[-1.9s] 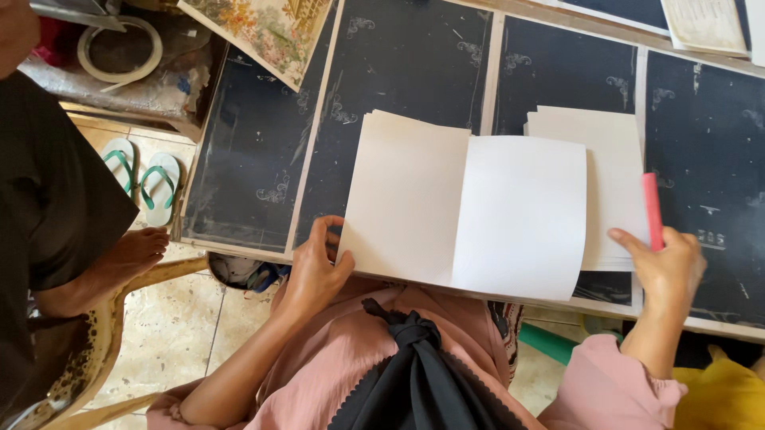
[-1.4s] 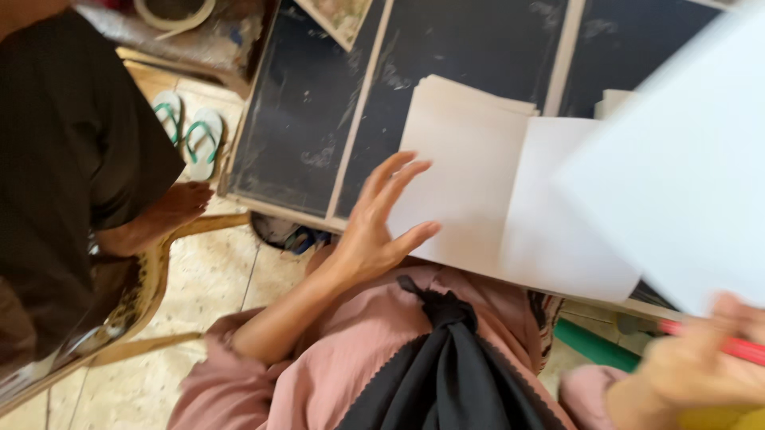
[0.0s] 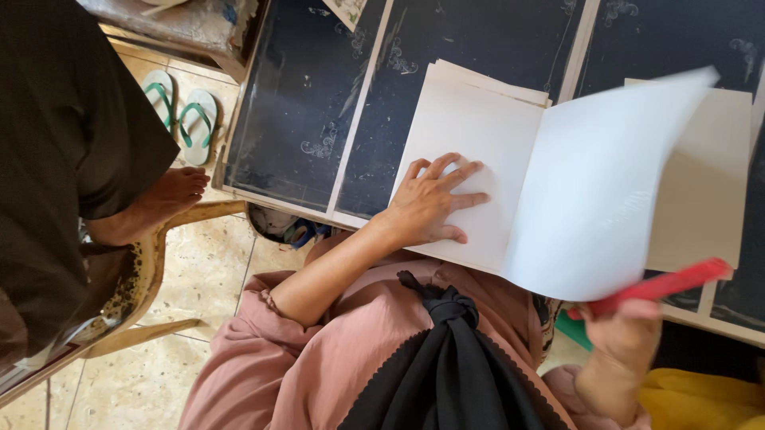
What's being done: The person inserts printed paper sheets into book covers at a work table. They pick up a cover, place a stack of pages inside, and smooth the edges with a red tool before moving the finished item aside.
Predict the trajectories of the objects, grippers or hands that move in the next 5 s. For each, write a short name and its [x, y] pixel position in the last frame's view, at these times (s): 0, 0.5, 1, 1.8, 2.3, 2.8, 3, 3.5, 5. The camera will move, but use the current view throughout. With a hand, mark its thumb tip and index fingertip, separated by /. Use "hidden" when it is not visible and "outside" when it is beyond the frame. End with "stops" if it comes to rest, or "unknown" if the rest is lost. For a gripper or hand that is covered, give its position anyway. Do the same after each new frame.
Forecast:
red stick tool: [651, 289] [507, 233] [607, 129] [538, 142] [538, 126] [549, 91] outside outside [555, 192]
printed folded card cover: [532, 197] [464, 178] [493, 176] [489, 166] [476, 171] [482, 133] stops
printed folded card cover: hidden hidden hidden hidden hidden outside outside outside [498, 164]
left hand: [463, 240]/[486, 198] [428, 144]/[430, 91] [439, 224]/[455, 175] [452, 232]/[453, 156] [494, 117]/[473, 54] [443, 190]/[419, 120] [433, 171]/[409, 111] [417, 149]/[398, 102] [447, 220]/[446, 208]
right hand: [658, 306]/[599, 312] [514, 264]/[493, 218] [579, 142]/[598, 129] [543, 147]/[537, 131] [524, 124]/[542, 100] [535, 95]/[557, 91] outside outside [510, 212]/[509, 209]

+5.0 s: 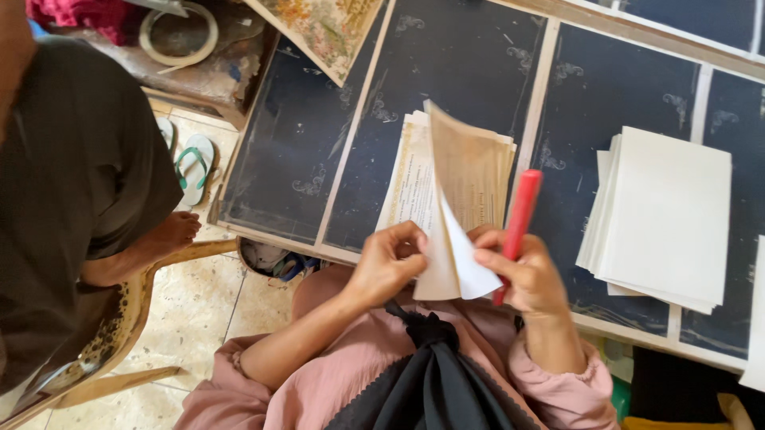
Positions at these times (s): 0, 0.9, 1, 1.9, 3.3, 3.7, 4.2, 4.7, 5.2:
red stick tool: [516, 233] [700, 334] [715, 343] [493, 228] [494, 207] [432, 139] [554, 163] [560, 162] [658, 111]
printed folded card cover: [460, 209] [509, 199] [509, 199] [509, 199] [453, 198] [452, 204] [447, 200] stops
white insert sheet: [667, 217] [676, 202] [677, 201] [447, 182] hidden hidden hidden hidden hidden
left hand: [423, 260]/[423, 249] [410, 213]/[407, 187] [440, 225]/[436, 183] [389, 217]/[395, 189] [427, 228]/[419, 184] [427, 228]/[420, 184] [413, 209]/[395, 165] [350, 166]/[328, 130] [347, 154]/[331, 129]

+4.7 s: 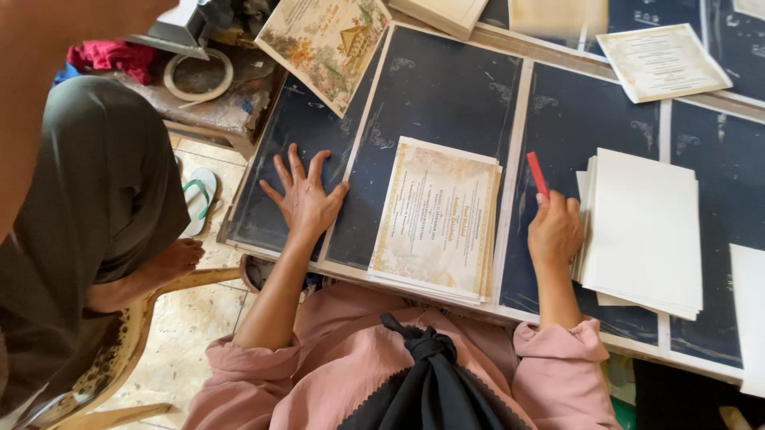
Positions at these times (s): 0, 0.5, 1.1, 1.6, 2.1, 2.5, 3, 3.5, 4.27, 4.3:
red stick tool: [540, 183] [623, 135] [641, 94] [458, 280] [478, 270] [575, 269] [698, 270] [667, 350] [493, 256] [491, 255]
printed folded card cover: [663, 62] [663, 62] [661, 58] [419, 189] [462, 214] [467, 229] [487, 225] [487, 202] stops
white insert sheet: [643, 229] [643, 229] [643, 229] [643, 229] [643, 229] [643, 229] [650, 231] [636, 214] [448, 208] [448, 206]
left hand: [347, 188]/[327, 155] [344, 176]/[329, 154] [344, 180]/[332, 153] [388, 217]/[395, 209] [430, 271]/[434, 255] [394, 265]/[399, 257] [377, 246]/[380, 230] [428, 241]/[422, 200] [385, 248]/[385, 225] [386, 247]/[385, 224]
right hand: [541, 196]/[548, 196] [622, 145]/[640, 141] [645, 102]/[658, 96] [455, 293]/[446, 272] [437, 281]/[433, 279] [542, 282]/[537, 278] [651, 273]/[688, 306] [705, 321]/[695, 320] [478, 264]/[491, 245] [477, 264]/[490, 246]

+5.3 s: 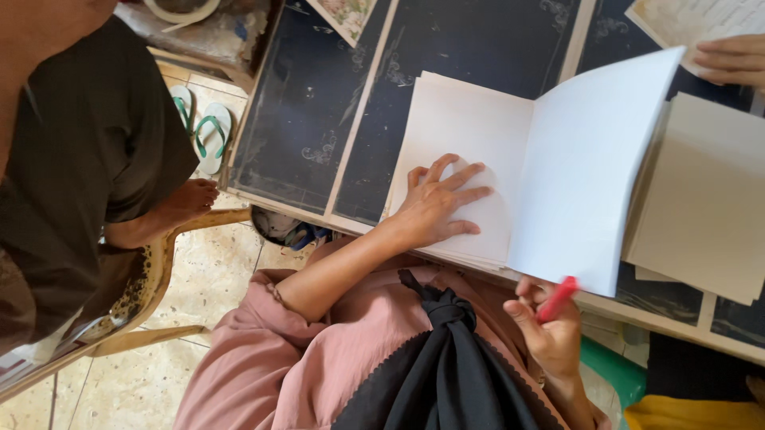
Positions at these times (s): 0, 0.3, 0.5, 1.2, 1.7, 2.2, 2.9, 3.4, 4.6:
red stick tool: [555, 302] [447, 282] [472, 259] [553, 101] [615, 65] outside [506, 193] [559, 202] outside
printed folded card cover: [526, 185] [466, 179] [465, 173] [448, 161] [448, 161] [448, 161] [448, 161] [448, 161] hidden
printed folded card cover: hidden hidden hidden hidden outside outside [431, 105] [479, 164] [521, 199]
white insert sheet: [705, 197] [705, 197] [705, 197] [705, 197] [705, 197] [705, 197] [705, 197] [705, 197] [761, 181]
left hand: [475, 230]/[488, 193] [445, 172]/[433, 111] [444, 207]/[429, 155] [414, 177]/[404, 126] [355, 147]/[342, 107] [351, 147]/[338, 102] [456, 207]/[443, 197] [432, 224]/[429, 216] [452, 231]/[456, 194]
right hand: [511, 304]/[518, 313] [461, 297]/[451, 265] [486, 279]/[478, 255] [551, 104]/[547, 78] [578, 71]/[613, 65] outside [464, 210]/[464, 202] [522, 224]/[525, 213] outside

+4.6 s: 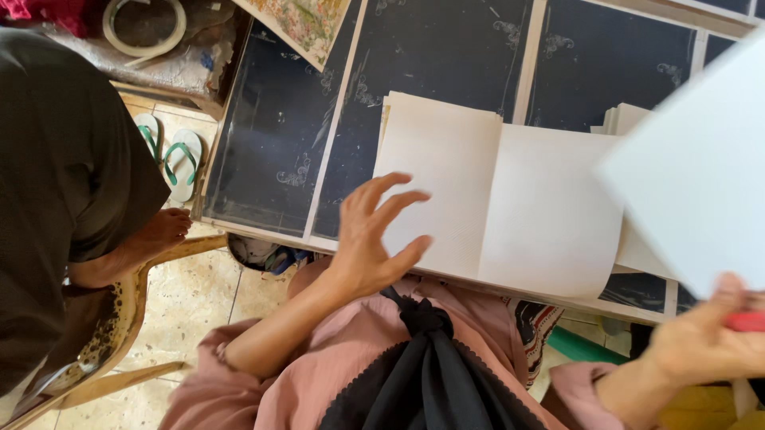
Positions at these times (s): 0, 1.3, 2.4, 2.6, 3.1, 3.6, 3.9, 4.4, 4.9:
red stick tool: [746, 321] [650, 274] [458, 257] [488, 209] [535, 156] [546, 193] [544, 169] [586, 50] [591, 14]
printed folded card cover: [490, 201] [491, 197] [442, 175] [443, 174] [431, 181] stops
printed folded card cover: hidden hidden hidden hidden hidden hidden [619, 30] [626, 26] outside
white insert sheet: [699, 167] [438, 179] hidden hidden hidden hidden hidden hidden hidden
left hand: [428, 237]/[428, 202] [421, 218]/[432, 189] [426, 215]/[423, 174] [426, 213]/[424, 171] [416, 206]/[414, 158] [529, 285]/[529, 184] [398, 163]/[357, 101] [357, 156]/[338, 110] [345, 149]/[337, 120]
right hand: [739, 277]/outside [620, 254]/[639, 269] [472, 272]/[461, 251] [495, 213]/[481, 195] [587, 151]/[573, 125] [554, 231]/[469, 194] [534, 172]/[575, 146] [564, 71]/[598, 78] [589, 64]/[595, 68]

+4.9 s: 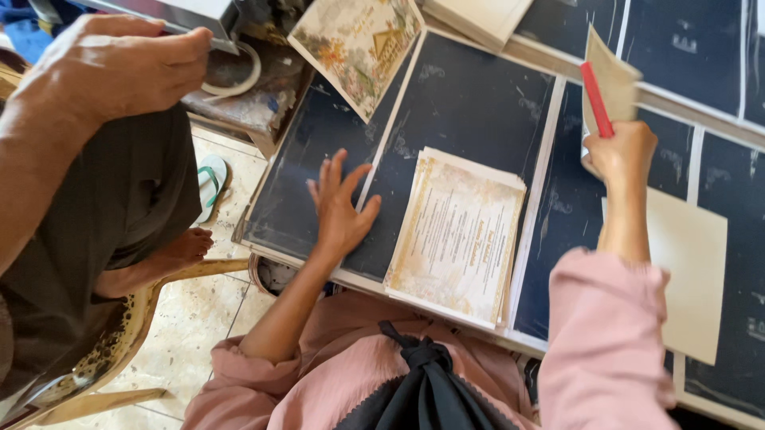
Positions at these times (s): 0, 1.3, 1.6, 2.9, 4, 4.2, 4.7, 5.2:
red stick tool: [599, 107] [523, 255] [527, 257] [673, 389] [605, 276] [645, 324] [649, 343] [485, 287]
printed folded card cover: [610, 96] [539, 201] [526, 224] [497, 244] [497, 244] [494, 242] [496, 237] [458, 221]
white insert sheet: [681, 275] [681, 275] [681, 275] [626, 249] [447, 225] [439, 224] [443, 219] hidden
left hand: [376, 196]/[373, 170] [491, 299]/[477, 275] [464, 272]/[459, 264] [448, 283]/[446, 236] [429, 259]/[434, 231] [461, 283]/[472, 243] [466, 274]/[474, 238] [418, 196]/[423, 163]
right hand: [596, 147]/[601, 151] [485, 277]/[478, 278] [495, 279]/[492, 276] [654, 333]/[684, 334] [571, 277]/[598, 283] [612, 321]/[627, 342] [660, 350]/[632, 343] [507, 280]/[461, 265]

